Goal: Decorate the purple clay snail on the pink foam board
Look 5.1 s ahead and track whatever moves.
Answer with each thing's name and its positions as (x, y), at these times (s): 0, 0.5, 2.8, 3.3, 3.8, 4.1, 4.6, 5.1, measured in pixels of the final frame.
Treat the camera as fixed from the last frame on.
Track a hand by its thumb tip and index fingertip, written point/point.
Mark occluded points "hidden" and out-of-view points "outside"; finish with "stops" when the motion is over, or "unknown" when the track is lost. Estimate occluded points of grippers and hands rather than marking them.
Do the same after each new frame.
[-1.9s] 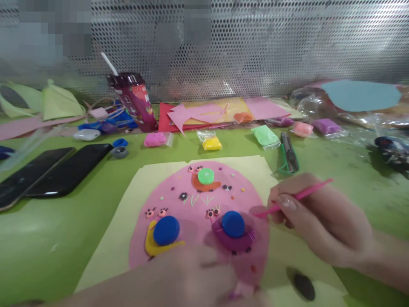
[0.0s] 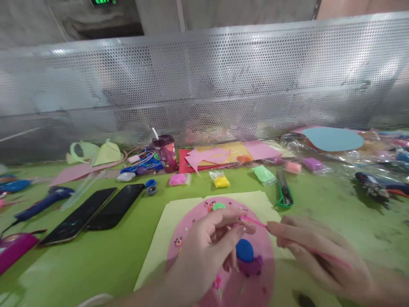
pink plastic sculpting tool: (295, 242) (303, 254) hidden hidden hidden (295, 251) (303, 251) (270, 200)
small lump of purple clay: (242, 218) (237, 226) (244, 234) (243, 232) (240, 230) (240, 227) (241, 230) (231, 220)
left hand: (244, 222)/(246, 220) (248, 230)/(243, 222) (251, 240)/(245, 234) (250, 237)/(244, 234) (248, 234)/(243, 234) (251, 230)/(242, 229) (245, 235)/(242, 218) (235, 219)/(243, 214)
right hand: (290, 240)/(270, 231) (294, 252)/(276, 245) unknown

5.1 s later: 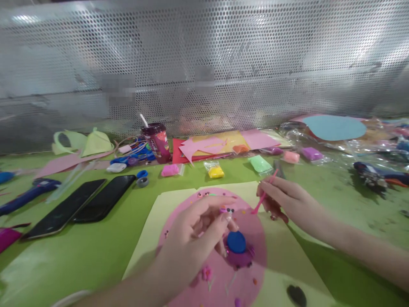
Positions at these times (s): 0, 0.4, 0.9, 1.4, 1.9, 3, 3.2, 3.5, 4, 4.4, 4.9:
pink plastic sculpting tool: (266, 191) (258, 205) (260, 206) (271, 205) (293, 211) (288, 254) (288, 261) (285, 261) (283, 262) stops
small lump of purple clay: (224, 213) (224, 218) (224, 227) (220, 224) (218, 224) (225, 231) (226, 236) (228, 238) (233, 241) stops
left hand: (228, 212)/(236, 206) (237, 222)/(242, 212) (238, 230)/(239, 238) (240, 228)/(236, 233) (238, 226)/(232, 237) (243, 233)/(245, 238) (248, 239)/(250, 245) (246, 242)/(251, 251) (249, 246)/(251, 259) (247, 249)/(251, 263) (249, 251)/(253, 263)
right hand: (258, 181)/(262, 198) (255, 190)/(256, 206) (261, 189)/(257, 205) (269, 184)/(266, 200) (275, 188)/(284, 204) (254, 224)/(257, 228) (250, 232)/(255, 236) (249, 235)/(255, 243) (250, 237)/(258, 244) (249, 245)/(258, 242) (250, 246)/(259, 244)

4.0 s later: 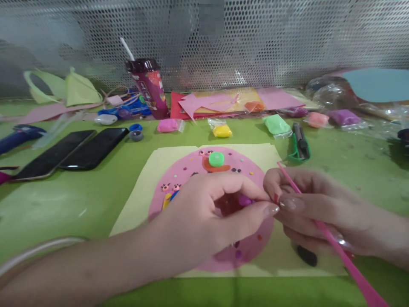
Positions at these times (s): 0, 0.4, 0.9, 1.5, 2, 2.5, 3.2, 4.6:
left hand: (267, 208)/(269, 221) (265, 211)/(269, 226) (266, 213)/(271, 226) (265, 215)/(268, 229) (265, 217)/(270, 230) (269, 214)/(271, 229) (259, 205)/(266, 216) (261, 203)/(271, 217)
right hand: (272, 198)/(283, 206) (266, 207)/(282, 205) (269, 208)/(283, 207) (271, 210)/(284, 207) (272, 209)/(281, 208) (273, 211)/(281, 208) (270, 196)/(277, 204) (274, 199)/(283, 206)

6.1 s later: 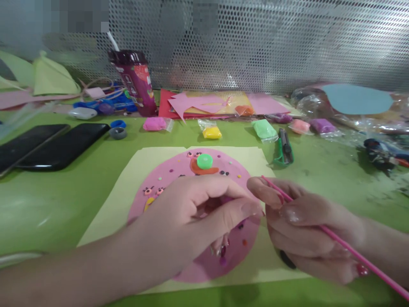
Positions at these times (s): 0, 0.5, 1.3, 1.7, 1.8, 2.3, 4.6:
pink plastic sculpting tool: (332, 235) (326, 239) (310, 239) (311, 237) (311, 237) (308, 238) (346, 272)
left hand: (258, 203)/(260, 222) (250, 204)/(259, 220) (258, 206)/(258, 223) (253, 198)/(257, 217) (254, 199)/(256, 219) (251, 199)/(251, 218) (250, 197)/(242, 212)
right hand: (277, 214)/(283, 206) (269, 212)/(279, 204) (260, 209)/(266, 212) (259, 197)/(262, 208) (259, 198)/(264, 209) (256, 198)/(262, 212) (346, 182)/(338, 258)

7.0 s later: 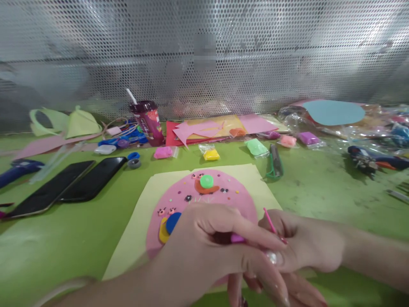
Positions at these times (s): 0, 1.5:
small lump of purple clay: (237, 239) (230, 249)
left hand: (276, 259)/(285, 246) (261, 263)/(283, 251)
right hand: (265, 256)/(303, 298) (260, 260)/(314, 298)

